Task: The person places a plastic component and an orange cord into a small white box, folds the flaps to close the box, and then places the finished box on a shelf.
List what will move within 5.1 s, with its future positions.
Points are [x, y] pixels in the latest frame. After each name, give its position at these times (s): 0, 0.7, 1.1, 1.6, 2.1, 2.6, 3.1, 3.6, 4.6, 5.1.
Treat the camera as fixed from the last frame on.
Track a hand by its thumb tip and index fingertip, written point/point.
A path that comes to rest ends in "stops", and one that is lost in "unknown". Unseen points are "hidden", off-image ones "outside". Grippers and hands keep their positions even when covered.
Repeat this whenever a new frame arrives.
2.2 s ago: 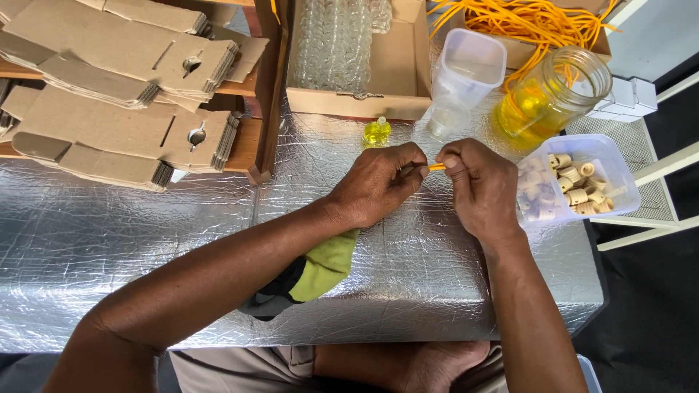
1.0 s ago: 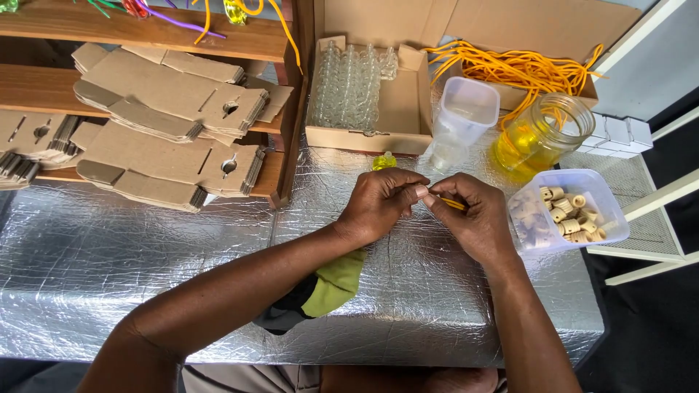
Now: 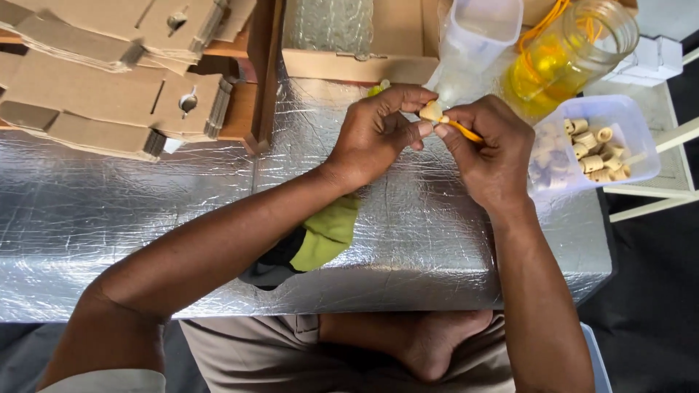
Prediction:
wooden bottle cap: [431, 110] [428, 113] [428, 119] [424, 119] [423, 119] [426, 126] [419, 138] [424, 134] [433, 128] [418, 119]
orange cord: [464, 131] [462, 132] [461, 127] [460, 128] [461, 131] [470, 134] [465, 135] [447, 131] [459, 130] [455, 134]
left hand: [433, 126]/[434, 96] [425, 120]/[429, 110] [435, 129]/[431, 115] [435, 127]/[435, 119] [432, 127]/[434, 113] [430, 116]/[439, 111] [433, 129]/[430, 126] [430, 154]/[419, 148] [430, 126]/[432, 120] [425, 124]/[425, 113]
right hand: [441, 119]/[445, 117] [435, 122]/[441, 116] [442, 120]/[444, 119] [437, 121]/[443, 121] [434, 122]/[448, 129] [444, 121]/[448, 127] [435, 122]/[443, 131] [457, 112]/[458, 120] [437, 123]/[437, 116] [433, 127]/[433, 122]

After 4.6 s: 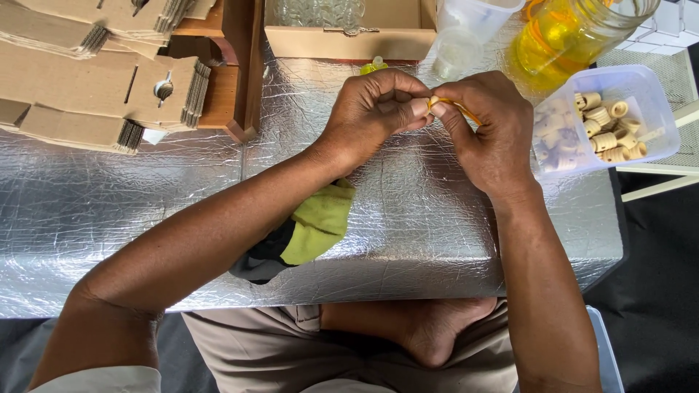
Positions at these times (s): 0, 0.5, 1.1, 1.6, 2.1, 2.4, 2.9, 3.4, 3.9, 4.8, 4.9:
wooden bottle cap: [430, 107] [414, 98] [410, 105] [410, 101] [410, 110] [423, 112] [423, 116] [424, 120] [424, 124] [390, 36] [393, 45]
orange cord: [459, 108] [454, 113] [453, 116] [454, 116] [455, 117] [464, 112] [471, 113] [455, 106] [450, 117] [439, 139] [447, 141]
left hand: [426, 105]/[429, 98] [421, 103]/[421, 90] [429, 110]/[428, 101] [427, 104]/[425, 96] [434, 117]/[436, 109] [425, 109]/[426, 112] [434, 113]/[435, 119] [429, 113]/[425, 112] [429, 101]/[416, 70] [390, 86]/[379, 66] [394, 85]/[385, 66]
right hand: [434, 101]/[435, 94] [429, 106]/[430, 101] [420, 114]/[425, 112] [419, 114]/[423, 111] [420, 113]/[431, 118] [424, 111]/[436, 116] [426, 109]/[438, 108] [436, 104]/[448, 96] [421, 121]/[425, 112] [391, 33]/[386, 26] [391, 49]/[389, 37]

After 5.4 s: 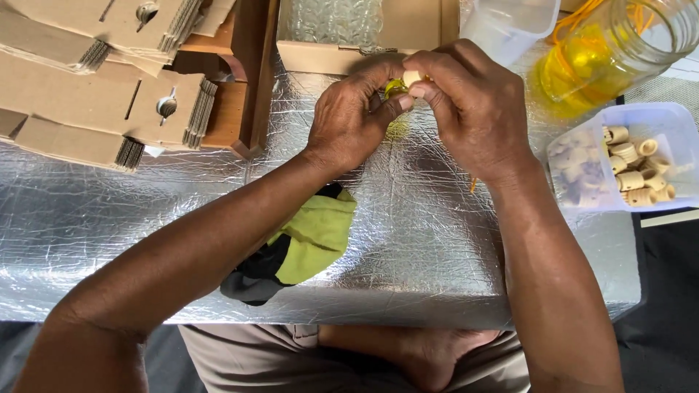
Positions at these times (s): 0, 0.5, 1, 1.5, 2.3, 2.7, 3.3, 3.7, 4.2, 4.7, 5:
small glass bottle of yellow liquid: [396, 87] [402, 100] [394, 86] [393, 82] [399, 74] [404, 92] [406, 82] [415, 156] [422, 173] [419, 101] [420, 120]
wooden bottle cap: [412, 79] [405, 85] [438, 48] [427, 78] [423, 98] [414, 113] [431, 103] [434, 104] hidden hidden hidden
orange cord: [473, 183] [455, 176] [456, 165] [459, 174] [465, 186] [465, 187] [471, 187] [475, 186] stops
left hand: [409, 100]/[408, 69] [414, 107]/[417, 80] [407, 97]/[406, 70] [405, 92]/[406, 65] [410, 82]/[406, 31] [413, 97]/[417, 44] [416, 86]/[425, 66] [401, 155]/[418, 145] [414, 156]/[436, 156] [422, 168]/[442, 147] [426, 167]/[440, 145]
right hand: [413, 79]/[408, 60] [401, 78]/[398, 70] [432, 49]/[433, 44] [434, 83]/[414, 74] [405, 96]/[416, 47] [400, 103]/[427, 90] [402, 100]/[432, 78] [439, 54]/[447, 27] [421, 82]/[424, 81] [431, 108]/[429, 102] [430, 113]/[432, 102]

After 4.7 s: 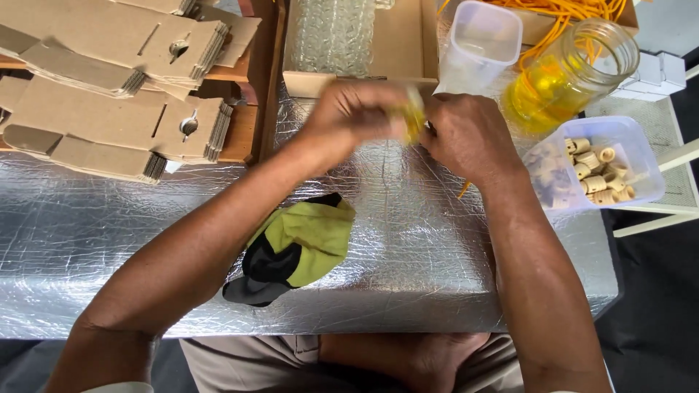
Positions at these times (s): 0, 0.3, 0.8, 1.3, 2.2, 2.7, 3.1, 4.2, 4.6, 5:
small glass bottle of yellow liquid: [411, 118] [412, 134] [425, 185] [422, 187] [417, 155] [405, 125] [413, 188] [407, 127] [407, 184] [415, 184]
left hand: [416, 175]/[432, 156] [419, 175]/[431, 156] [419, 198]/[433, 179] [420, 189]/[430, 176] [410, 159]/[421, 148] [415, 158]/[422, 142] [418, 188]/[427, 175] [414, 162]/[422, 148] [412, 185]/[418, 173] [413, 196]/[423, 182]
right hand: [421, 127]/[419, 122] [420, 131]/[422, 121] [423, 130]/[417, 116] [418, 128]/[408, 118] stops

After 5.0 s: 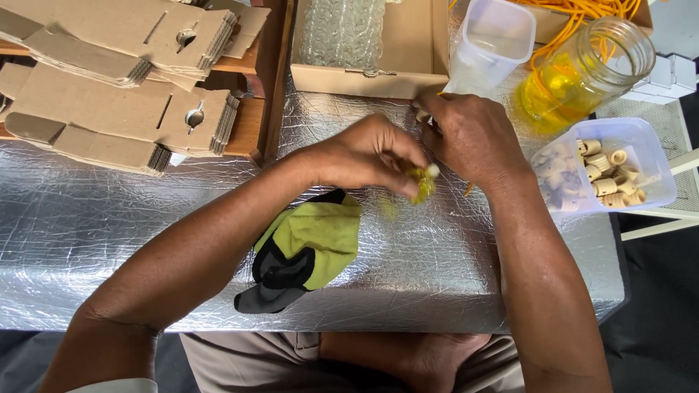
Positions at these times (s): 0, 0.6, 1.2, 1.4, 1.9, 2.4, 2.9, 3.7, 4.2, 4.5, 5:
small glass bottle of yellow liquid: [422, 181] [424, 156] [402, 113] [399, 109] [405, 117] [405, 120] [406, 121] [402, 121] [401, 119] [399, 120] [398, 125]
wooden bottle cap: [422, 115] [423, 112] [427, 109] [417, 90] [426, 78] [402, 94] [417, 89] [418, 97] [416, 104] [415, 107] [416, 115]
orange cord: [469, 189] [470, 187] [483, 201] [470, 187] [451, 157] [440, 110] [452, 101] [431, 90] [425, 97] [425, 99] [443, 113]
left hand: [420, 193]/[430, 179] [423, 169]/[432, 152] [412, 123]/[408, 106] [412, 118]/[406, 103] [418, 125]/[412, 107] [420, 131]/[419, 110] [419, 131]/[417, 112] [416, 130]/[418, 104] [414, 129]/[420, 101] [415, 130]/[416, 110] [410, 134]/[418, 111]
right hand: [422, 126]/[419, 109] [431, 119]/[427, 103] [425, 122]/[427, 106] [430, 99]/[427, 83] [432, 83]/[426, 78] [411, 102]/[411, 89] [419, 93]/[424, 83] [432, 109]/[417, 86] [420, 111]/[409, 95] [418, 112]/[408, 97] [408, 115]/[430, 111]

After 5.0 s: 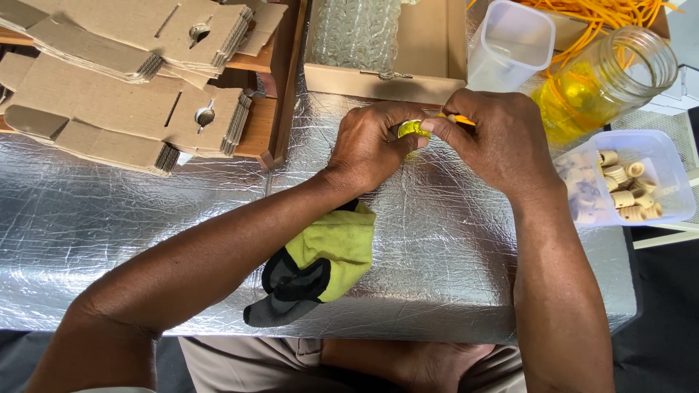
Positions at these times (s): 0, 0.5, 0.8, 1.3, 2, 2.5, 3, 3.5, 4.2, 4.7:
orange cord: [461, 119] [457, 118] [442, 109] [453, 117] [442, 114] [447, 116] [448, 114] [444, 118] [448, 125] hidden
left hand: [425, 139]/[435, 117] [425, 142]/[433, 120] [426, 137]/[433, 110] [427, 136]/[432, 115] [425, 134]/[433, 115] [426, 136]/[434, 119] [428, 138]/[432, 120] [430, 137]/[434, 121] [429, 145]/[435, 128] [426, 148]/[431, 136]
right hand: [425, 120]/[447, 117] [425, 121]/[446, 116] [429, 121]/[431, 104] [429, 119]/[438, 114] [430, 119]/[427, 109] [428, 120]/[435, 115] [430, 116]/[437, 117] [426, 119]/[437, 123] [421, 107]/[447, 130] [430, 104]/[448, 132]

